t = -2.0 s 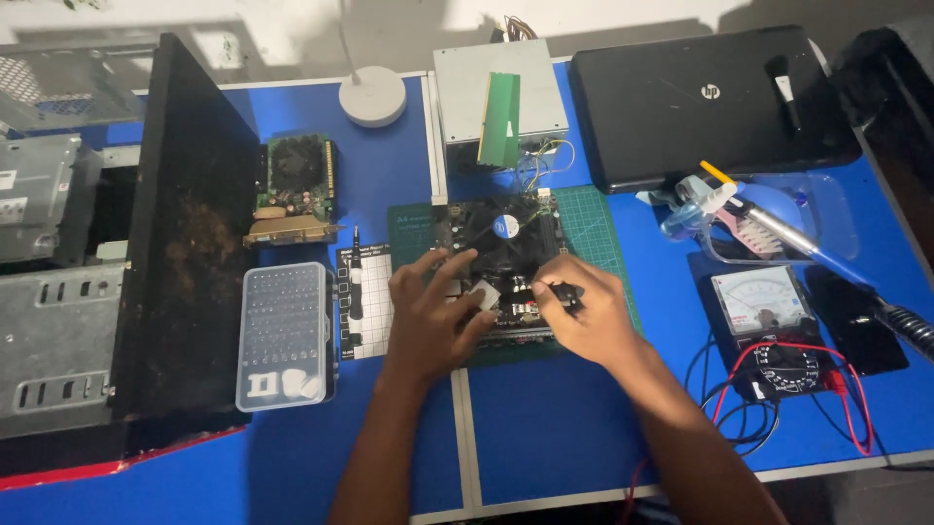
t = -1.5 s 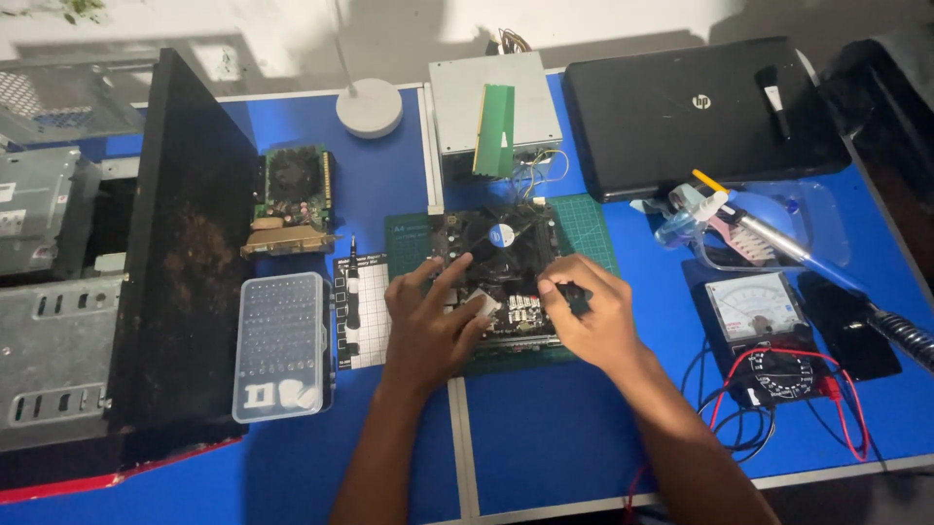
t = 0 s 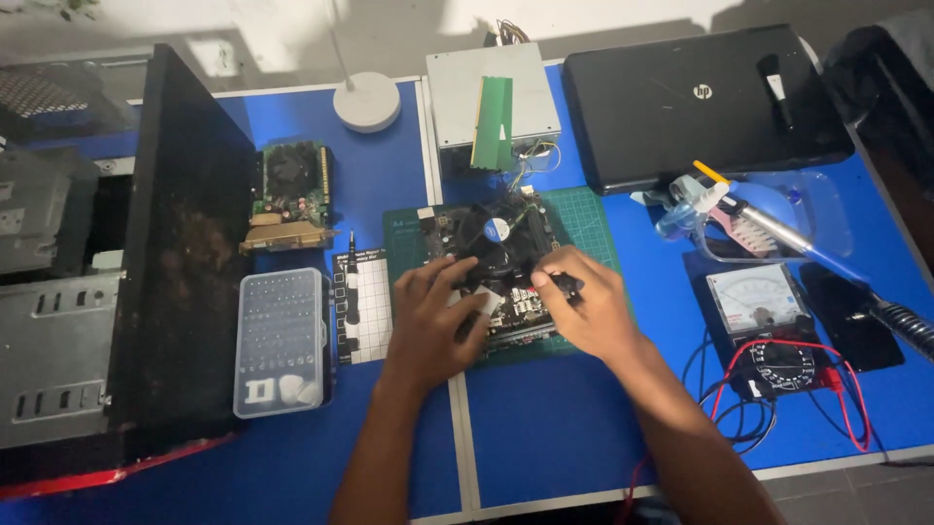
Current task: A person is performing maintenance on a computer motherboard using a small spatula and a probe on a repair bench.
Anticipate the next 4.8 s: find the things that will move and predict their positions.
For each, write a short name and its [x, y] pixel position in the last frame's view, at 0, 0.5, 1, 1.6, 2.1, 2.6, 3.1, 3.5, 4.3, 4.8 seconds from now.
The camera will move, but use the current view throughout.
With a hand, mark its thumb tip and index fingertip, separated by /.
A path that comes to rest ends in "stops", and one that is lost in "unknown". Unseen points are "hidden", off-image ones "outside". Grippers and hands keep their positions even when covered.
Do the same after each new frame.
small black cleaning brush: [552, 283] [563, 281] [561, 280] [562, 280] [560, 282] [559, 280] [576, 276] [557, 285] [546, 290] [576, 279]
left hand: [487, 316]/[485, 302] [464, 304]/[483, 298] stops
right hand: [536, 268]/[539, 282] [546, 264]/[552, 283] [547, 264]/[554, 284] [546, 265]/[550, 278] [543, 266]/[551, 282] [541, 267]/[554, 288] [561, 254]/[560, 280] [534, 273]/[549, 286] [527, 280]/[538, 305] [557, 260]/[566, 287]

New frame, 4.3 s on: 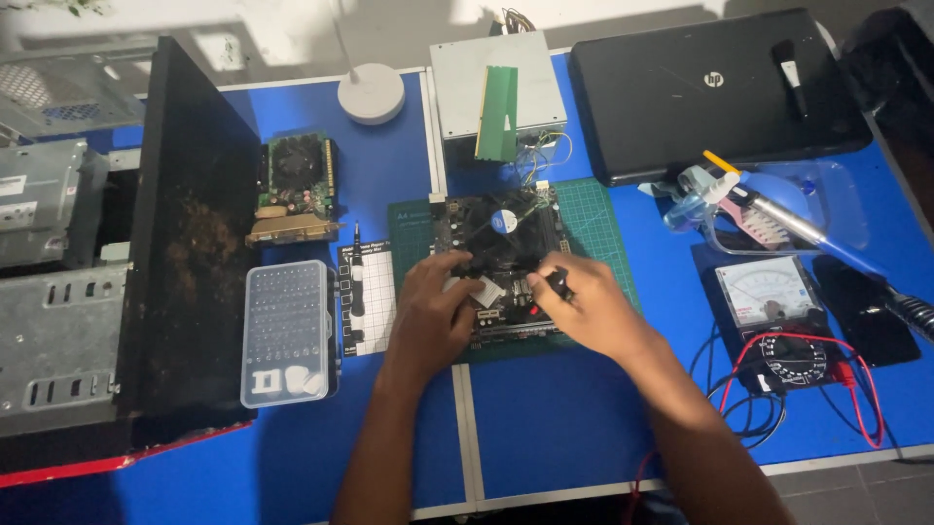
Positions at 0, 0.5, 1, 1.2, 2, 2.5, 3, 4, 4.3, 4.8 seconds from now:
small black cleaning brush: [552, 281] [583, 270] [564, 276] [590, 265] [585, 251] [582, 247] [586, 237] [578, 264] [575, 262] [582, 253]
right hand: [532, 272]/[544, 297] [564, 251]/[573, 279] [545, 269]/[557, 290] [576, 243]/[576, 267] [584, 239]/[586, 250] [564, 238]/[575, 245] [586, 226]/[596, 234] [569, 255]/[569, 273] [560, 250]/[574, 273] [552, 255]/[580, 251]

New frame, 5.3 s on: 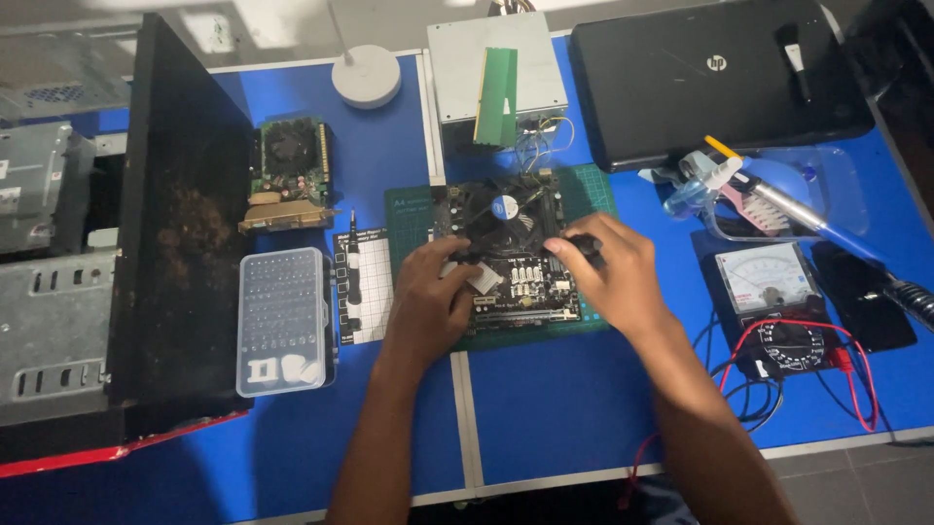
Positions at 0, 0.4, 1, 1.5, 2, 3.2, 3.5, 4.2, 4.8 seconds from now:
small black cleaning brush: [574, 245] [571, 249] [562, 257] [563, 262] [576, 266] stops
right hand: [548, 240]/[565, 240] [546, 243]/[564, 251] [536, 254]/[558, 274] [536, 256]/[551, 279] [562, 240]/[587, 277] [582, 247]/[588, 260] [572, 253]/[575, 273] [573, 255]/[580, 275] [564, 249]/[586, 278]

